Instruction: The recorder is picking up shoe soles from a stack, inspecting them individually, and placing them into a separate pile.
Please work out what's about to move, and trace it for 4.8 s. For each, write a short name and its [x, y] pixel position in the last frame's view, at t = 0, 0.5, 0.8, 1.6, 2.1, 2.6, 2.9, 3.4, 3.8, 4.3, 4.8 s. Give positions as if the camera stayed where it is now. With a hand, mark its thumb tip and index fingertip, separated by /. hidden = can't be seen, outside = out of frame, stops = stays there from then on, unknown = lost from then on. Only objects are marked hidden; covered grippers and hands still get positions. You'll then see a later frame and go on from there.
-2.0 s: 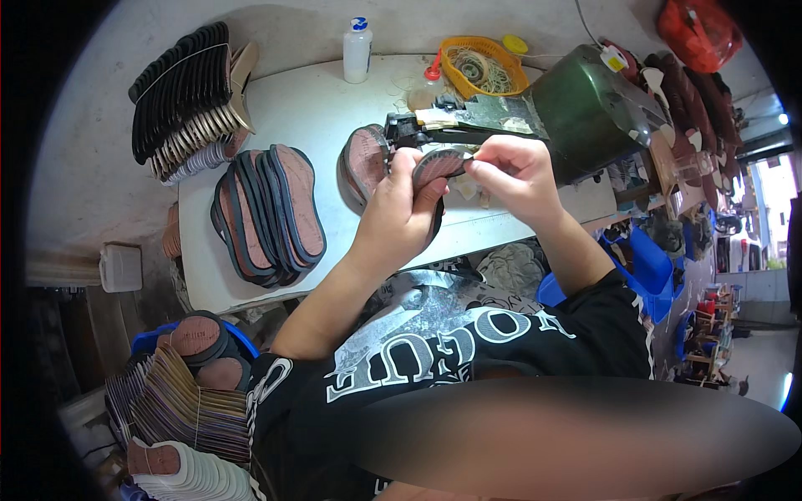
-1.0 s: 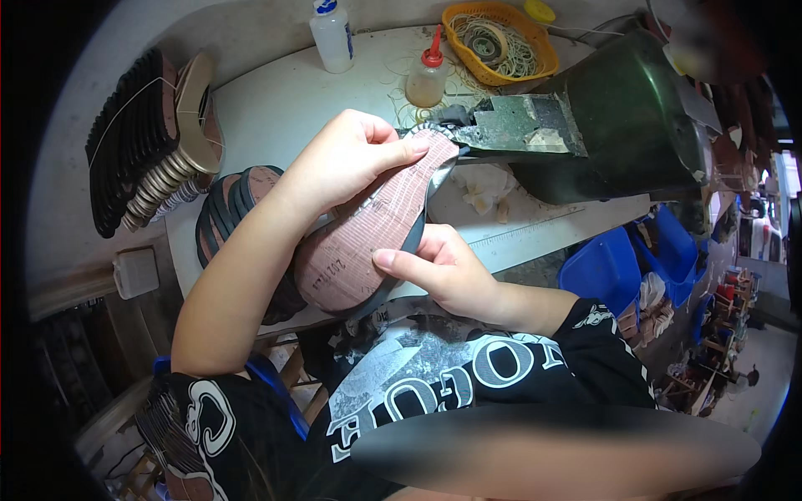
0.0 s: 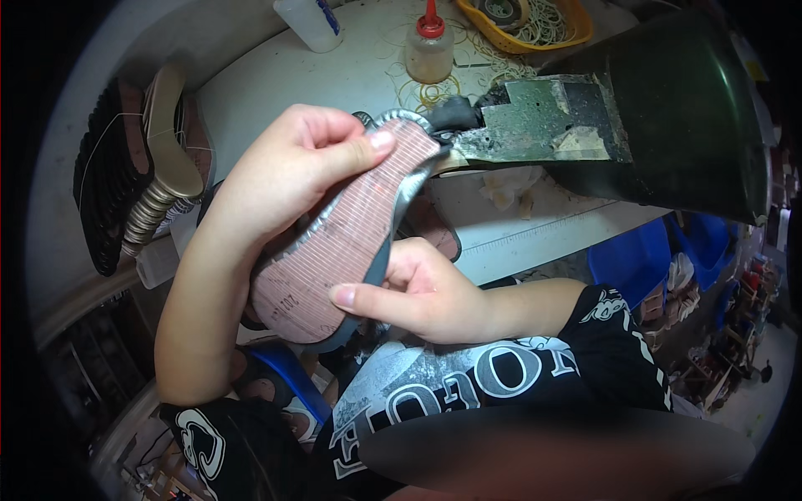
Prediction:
pink shoe sole with dark silver trim: [347, 233] [418, 223] [395, 203] [336, 341] [318, 328] [276, 358] [303, 237] [411, 203] [427, 216] [413, 176] [339, 189]
left hand: [390, 145]/[368, 180] [414, 132]/[383, 179] [381, 114]/[359, 151] [301, 274]/[346, 241] [251, 226]/[310, 210] [182, 235]/[241, 253] [194, 140]/[219, 129] [368, 118]/[382, 117] [399, 138]/[392, 138] [378, 84]/[368, 97] [316, 127]/[331, 96]
right hand: [340, 295]/[339, 311] [455, 268]/[433, 267] [424, 245]/[415, 253] [360, 322]/[369, 323] [355, 347]/[358, 312] [376, 335]/[382, 309] [395, 322]/[373, 270] [429, 296]/[410, 280] [430, 321]/[409, 313] [439, 255]/[415, 256] [390, 278]/[383, 275]

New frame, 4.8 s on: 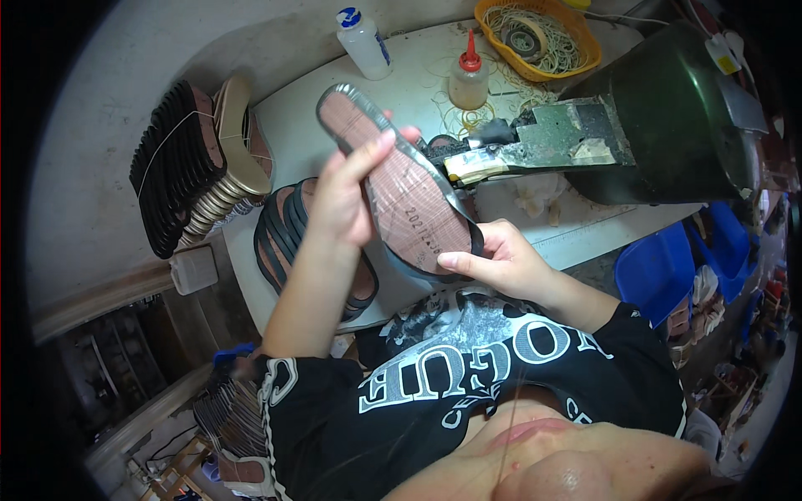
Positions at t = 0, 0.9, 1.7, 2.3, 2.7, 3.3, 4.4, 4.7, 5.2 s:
pink shoe sole with dark silver trim: [403, 190] [402, 248] [420, 244] [427, 237] [466, 203] [456, 179] [428, 158] [399, 184] [471, 212]
left hand: [387, 140]/[392, 118] [399, 226]/[388, 199] [429, 233]/[438, 221] [412, 204]/[408, 187] [452, 134]/[433, 124] [428, 100]/[419, 118] [427, 142]/[401, 134] [419, 163]/[393, 162] [468, 184]/[440, 218]
right hand: [444, 264]/[437, 264] [472, 234]/[468, 234] [477, 230]/[480, 230] [485, 283]/[461, 266] [489, 267]/[469, 261] [465, 243]/[445, 246] [478, 174]/[439, 179] [478, 157]/[441, 170] [472, 232]/[459, 204]

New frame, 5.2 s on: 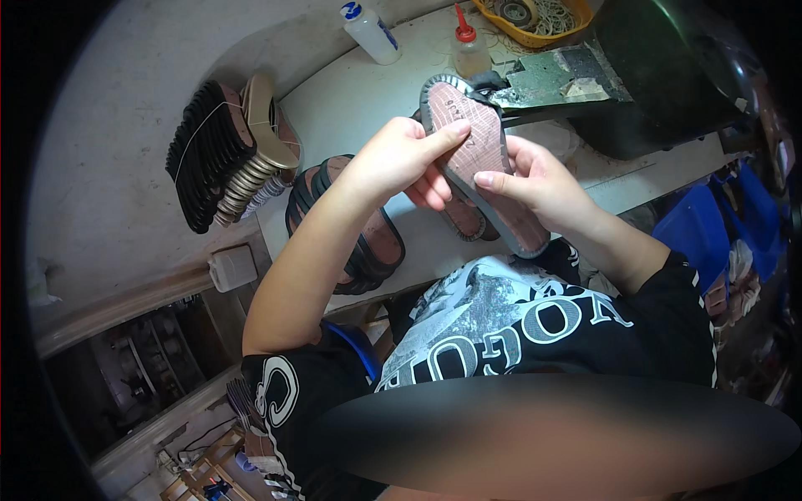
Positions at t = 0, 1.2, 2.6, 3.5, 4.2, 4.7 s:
pink shoe sole with dark silver trim: [479, 160] [421, 184] hidden hidden hidden hidden
pink shoe sole with dark silver trim: [378, 235] [378, 235] [421, 177] [459, 199] [465, 154] [473, 133]
left hand: [471, 132]/[452, 171] [374, 225]/[338, 200] [409, 157]/[400, 139] [407, 147]/[419, 127] [413, 106]/[414, 103] [420, 86]/[422, 88]
right hand: [480, 176]/[468, 156] [445, 258]/[479, 258] [461, 197]/[466, 205] [468, 176]/[458, 203] [474, 123]/[460, 132] [521, 194]/[509, 214]

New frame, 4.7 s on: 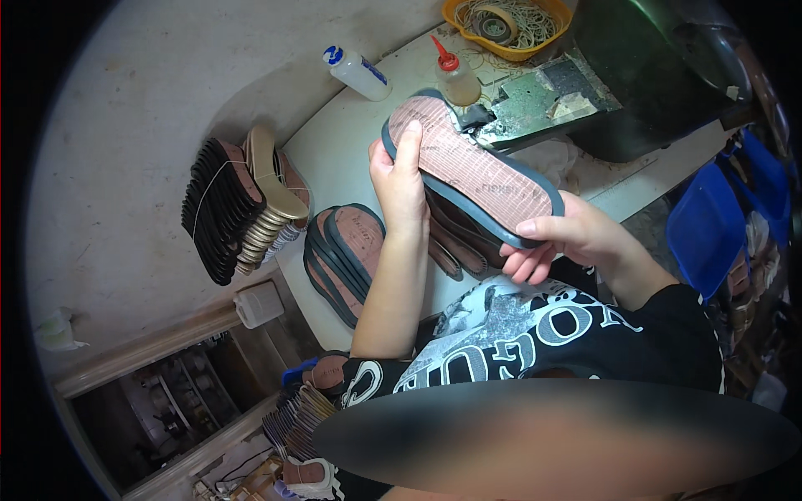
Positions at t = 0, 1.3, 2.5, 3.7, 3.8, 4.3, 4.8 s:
pink shoe sole with dark silver trim: [466, 169] [422, 164] [477, 186] [437, 156] [437, 156] [435, 203] [467, 192]
left hand: [410, 126]/[414, 126] [432, 150]/[409, 149] [439, 134]/[412, 175] [431, 145]/[420, 120] [430, 146]/[415, 125] [444, 170]/[420, 188] [454, 182]/[443, 207]
right hand: [519, 225]/[511, 243] [462, 142]/[442, 174] [494, 223]/[478, 215] [457, 166]/[441, 179] [458, 164]/[440, 178] [458, 155]/[441, 175] [473, 205]/[457, 193]

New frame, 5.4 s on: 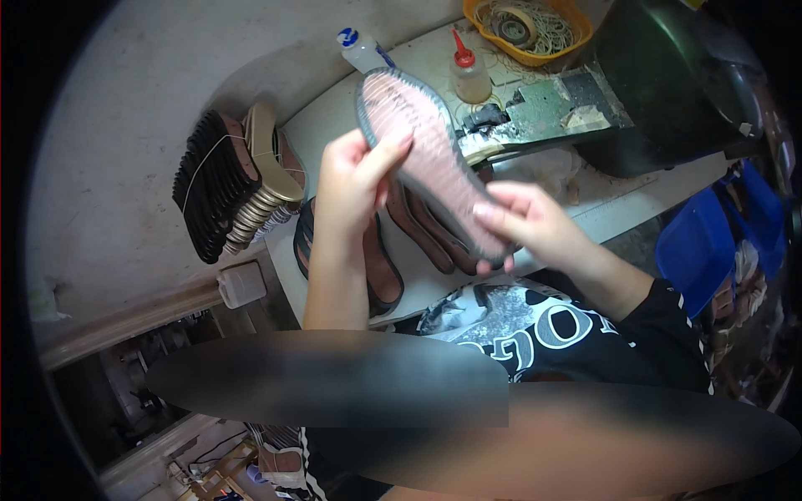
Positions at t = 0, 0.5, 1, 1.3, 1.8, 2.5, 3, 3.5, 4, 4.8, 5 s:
pink shoe sole with dark silver trim: [429, 160] [390, 244] [396, 251] [397, 247] [379, 256] [466, 199] [382, 250] [418, 242] stops
pink shoe sole with dark silver trim: [380, 266] [380, 266] [380, 266] [380, 266] [380, 266] [380, 266] [380, 266] [352, 243] [419, 239] [461, 232] [459, 232]
left hand: [409, 137]/[405, 160] [431, 233]/[432, 215] [440, 234]/[432, 219] [445, 233]/[441, 219] [434, 223]/[427, 223] [438, 138]/[417, 152] [364, 217]/[334, 207] [363, 248]/[358, 252] [388, 245]/[389, 219] [440, 212]/[424, 193] [422, 194]/[413, 178]
right hand: [481, 215]/[468, 227] [460, 230]/[469, 211] [459, 209]/[472, 206] [459, 200]/[465, 207] [510, 163]/[513, 161] [519, 233]/[502, 225] [458, 260]/[451, 239] [463, 259]/[457, 250] [454, 254]/[442, 238] [483, 229]/[498, 235] [484, 203]/[482, 221]

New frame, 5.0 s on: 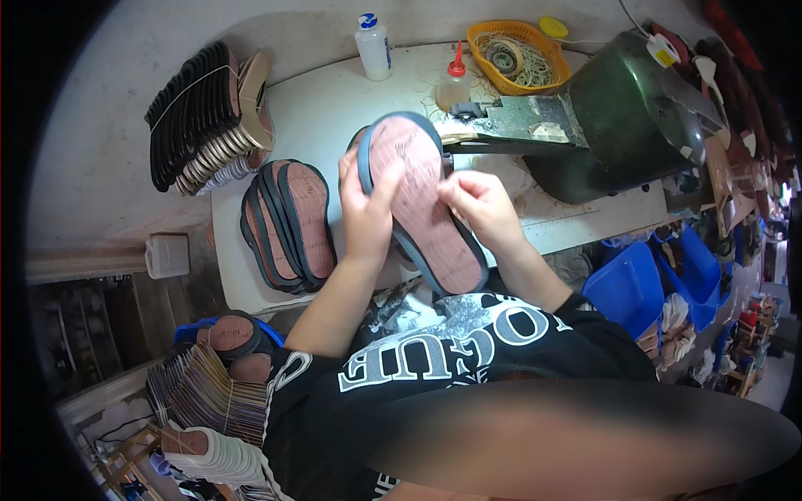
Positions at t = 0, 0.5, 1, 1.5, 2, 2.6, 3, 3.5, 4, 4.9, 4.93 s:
pink shoe sole with dark silver trim: [421, 203] [442, 161] [439, 136] [424, 116] [407, 133] [443, 207] [459, 184] [429, 144] [427, 132] [391, 160] [393, 168]
left hand: [395, 165]/[388, 153] [411, 106]/[407, 104] [404, 78]/[410, 87] [422, 123]/[422, 99] [427, 126]/[396, 123] [445, 132]/[409, 163] [441, 114]/[398, 146] [404, 92]/[392, 116] [422, 105]/[394, 92] [414, 134]/[388, 143] [418, 137]/[390, 149]
right hand: [449, 183]/[441, 203] [496, 160]/[467, 180] [467, 177]/[439, 191] [439, 129]/[415, 148] [457, 123]/[423, 144] [457, 136]/[437, 148] [475, 219]/[459, 219] [449, 143]/[433, 150] [438, 160]/[416, 174] [447, 128]/[424, 146] [445, 133]/[425, 152]

